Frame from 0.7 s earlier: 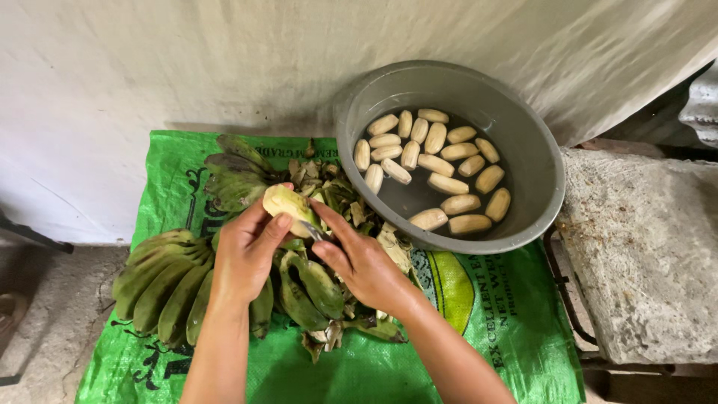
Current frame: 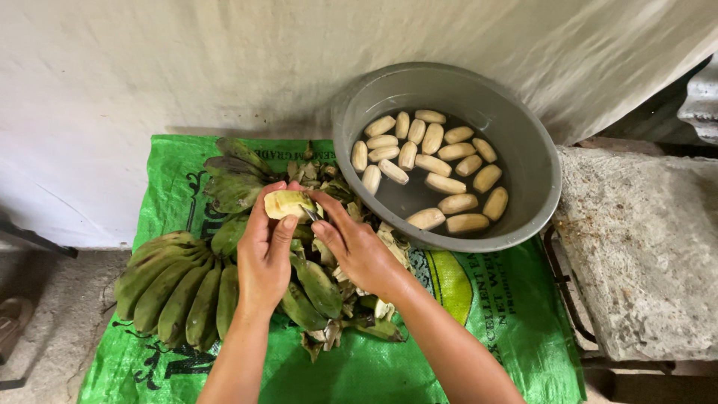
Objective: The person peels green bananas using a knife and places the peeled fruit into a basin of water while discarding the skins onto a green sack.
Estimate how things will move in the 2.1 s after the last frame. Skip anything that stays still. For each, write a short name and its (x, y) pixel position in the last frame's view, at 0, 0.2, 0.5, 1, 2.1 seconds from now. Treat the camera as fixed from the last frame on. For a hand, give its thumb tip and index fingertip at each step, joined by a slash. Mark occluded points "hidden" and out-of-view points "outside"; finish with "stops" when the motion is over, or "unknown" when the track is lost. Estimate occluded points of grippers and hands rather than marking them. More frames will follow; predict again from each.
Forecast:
partly peeled banana: (291, 205) (299, 208) (280, 208) (276, 207) (292, 223)
small knife with yellow handle: (334, 242) (350, 247) (356, 264) (336, 247) (338, 280)
left hand: (293, 213)/(287, 185) (304, 216)/(294, 187) (266, 212)/(267, 185) (255, 209)/(276, 195) (300, 238)/(273, 214)
right hand: (319, 230)/(318, 196) (325, 209)/(329, 185) (337, 213)/(327, 230) (317, 239)/(350, 183) (320, 232)/(313, 207)

